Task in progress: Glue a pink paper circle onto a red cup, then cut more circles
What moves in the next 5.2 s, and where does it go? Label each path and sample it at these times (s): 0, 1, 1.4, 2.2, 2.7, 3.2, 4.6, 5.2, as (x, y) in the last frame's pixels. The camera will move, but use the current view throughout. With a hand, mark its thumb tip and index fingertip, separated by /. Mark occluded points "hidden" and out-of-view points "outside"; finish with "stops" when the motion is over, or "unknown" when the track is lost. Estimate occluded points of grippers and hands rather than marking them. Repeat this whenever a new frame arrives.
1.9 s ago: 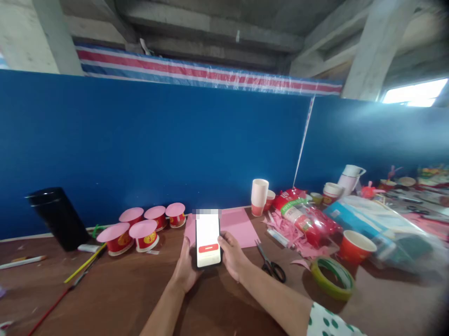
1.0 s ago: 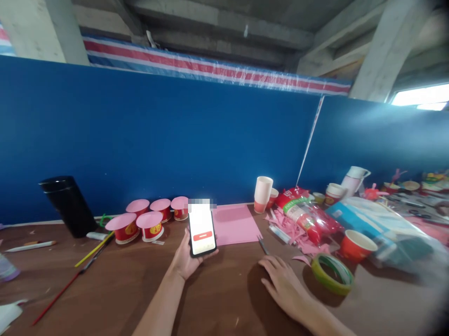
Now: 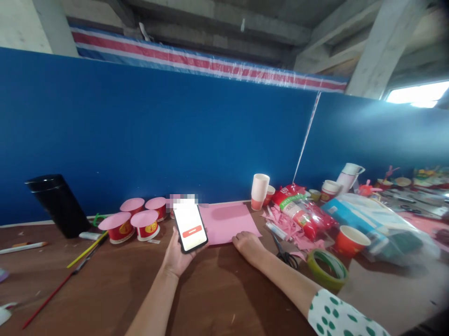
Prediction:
smartphone: (189, 225) (192, 224) (204, 220) (223, 198) stops
pink paper sheet: (224, 223) (225, 300) (224, 285) (224, 285) (224, 285) (224, 285) (224, 285) (223, 312)
left hand: (178, 227)/(192, 219) (179, 226)/(193, 219) (190, 223)/(204, 220) (210, 200)/(216, 198) (211, 197)/(214, 195) unknown
right hand: (238, 243)/(236, 243) (236, 268)/(230, 266) (217, 228)/(211, 220) unknown

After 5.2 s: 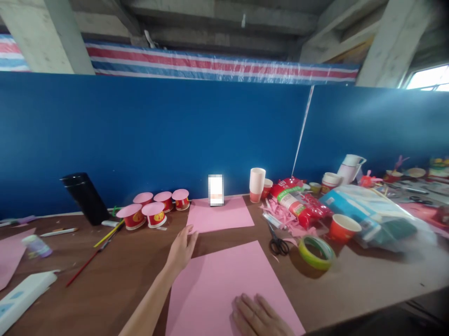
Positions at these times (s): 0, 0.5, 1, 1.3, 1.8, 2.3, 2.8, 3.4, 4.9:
pink paper sheet: (223, 291) (300, 247) (222, 248) (223, 241) (219, 232) (224, 251) (226, 266) (228, 277) (229, 285)
left hand: (198, 235)/(196, 226) (184, 224)/(195, 220) (194, 232)/(204, 223) (203, 235)/(207, 227) (200, 237)/(203, 228) (191, 235)/(190, 233) (208, 244)/(205, 249) (218, 257)/(219, 241) (220, 252)/(219, 251)
right hand: (247, 333)/(230, 316) (278, 239)/(266, 237) (235, 235)/(231, 231) (237, 240)/(231, 234) (240, 229)/(237, 228) (245, 229)/(244, 229) (252, 235)/(241, 236) (232, 249)/(230, 237) (228, 253)/(226, 247)

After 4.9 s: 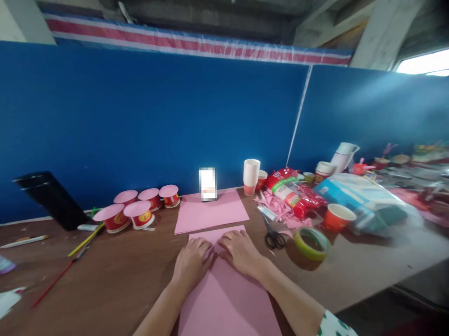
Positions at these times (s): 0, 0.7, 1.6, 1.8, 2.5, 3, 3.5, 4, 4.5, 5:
yellow-green tape roll: (312, 244) (312, 244) (312, 244) (312, 244) (308, 241) (288, 222) (197, 241) stops
white marker pen: (268, 211) (268, 211) (268, 211) (268, 209) (312, 233) (310, 238) (205, 257) (254, 238) (262, 204) (229, 251)
short white glue stick: (265, 213) (265, 213) (265, 213) (265, 213) (265, 213) (265, 213) (265, 213) (243, 231) (255, 199) (250, 199)
left hand: (213, 252)/(213, 250) (212, 251)/(212, 244) (213, 253)/(212, 244) (212, 252)/(212, 244) (211, 251)/(213, 244) (208, 247)/(211, 239) (163, 231)/(166, 226) (177, 229)/(179, 226) (180, 229)/(182, 227) (197, 247)/(201, 249)
right hand: (222, 253)/(220, 246) (283, 227)/(277, 219) (281, 211)/(279, 212) (270, 208)/(270, 207) (304, 230)/(301, 226) (296, 238)/(291, 234) (202, 256)/(201, 252) (247, 238)/(248, 233) (256, 205)/(260, 201) (225, 245)/(219, 236)

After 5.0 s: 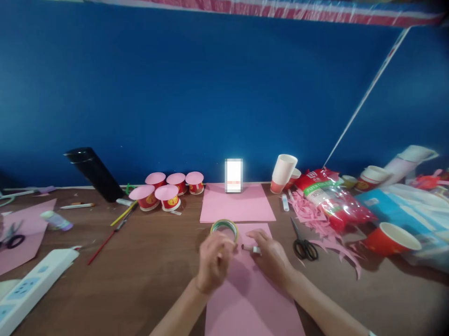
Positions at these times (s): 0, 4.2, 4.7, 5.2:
white marker pen: (253, 249) (238, 254) stops
right hand: (252, 246)/(246, 235) (237, 252)/(229, 239) (241, 247)/(230, 241) (246, 251)/(229, 243)

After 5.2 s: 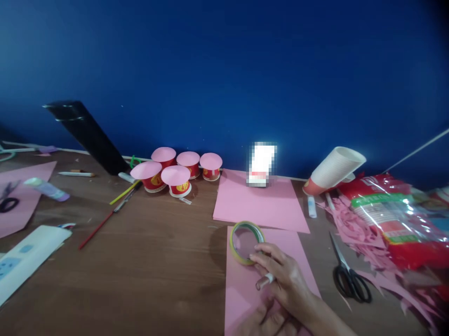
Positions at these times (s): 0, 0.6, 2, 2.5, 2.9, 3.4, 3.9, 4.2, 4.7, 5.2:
pink paper sheet: (260, 285) (260, 285) (260, 285) (260, 285) (260, 285) (260, 285) (260, 285) (260, 285) (256, 301) (219, 316)
yellow-green tape roll: (248, 242) (247, 242) (254, 248) (254, 248) (254, 248) (254, 248) (254, 248) (258, 255) (261, 263) (261, 263)
white marker pen: (266, 280) (266, 280) (300, 249) (313, 248) (309, 240) (301, 243) (314, 228) (295, 230) (304, 231) (314, 231)
right hand: (273, 273)/(252, 258) (272, 272)/(250, 261) (296, 253)/(290, 254) (308, 246)/(297, 247) (302, 236)/(293, 242) (295, 236)/(284, 236) (302, 241)/(294, 237) (293, 236)/(286, 230) (301, 236)/(291, 226) (311, 235)/(300, 228)

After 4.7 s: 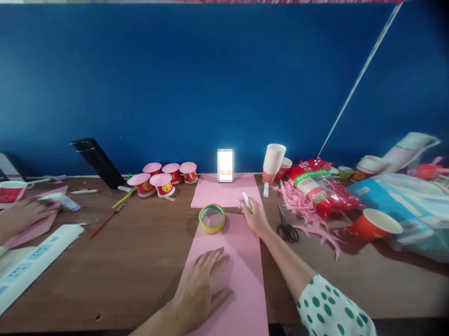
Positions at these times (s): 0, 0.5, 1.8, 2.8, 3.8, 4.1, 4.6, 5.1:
pink paper sheet: (230, 269) (199, 277) (184, 269) (184, 269) (179, 269) (181, 274) (213, 280) (244, 273)
white marker pen: (247, 201) (253, 199) (240, 204) (240, 205) (241, 206) (242, 206) (255, 198) (268, 193)
left hand: (227, 290)/(229, 258) (194, 288)/(205, 265) (210, 230)/(193, 205) (209, 230)/(193, 207) (172, 263)/(173, 251) (178, 278)/(180, 257) (210, 302)/(213, 269) (252, 303)/(240, 269)
right hand: (244, 203)/(239, 200) (250, 202)/(246, 200) (241, 209)/(239, 209) (241, 209)/(239, 210) (240, 210)/(239, 210) (241, 210)/(238, 210) (249, 201)/(246, 200) (260, 196)/(258, 195)

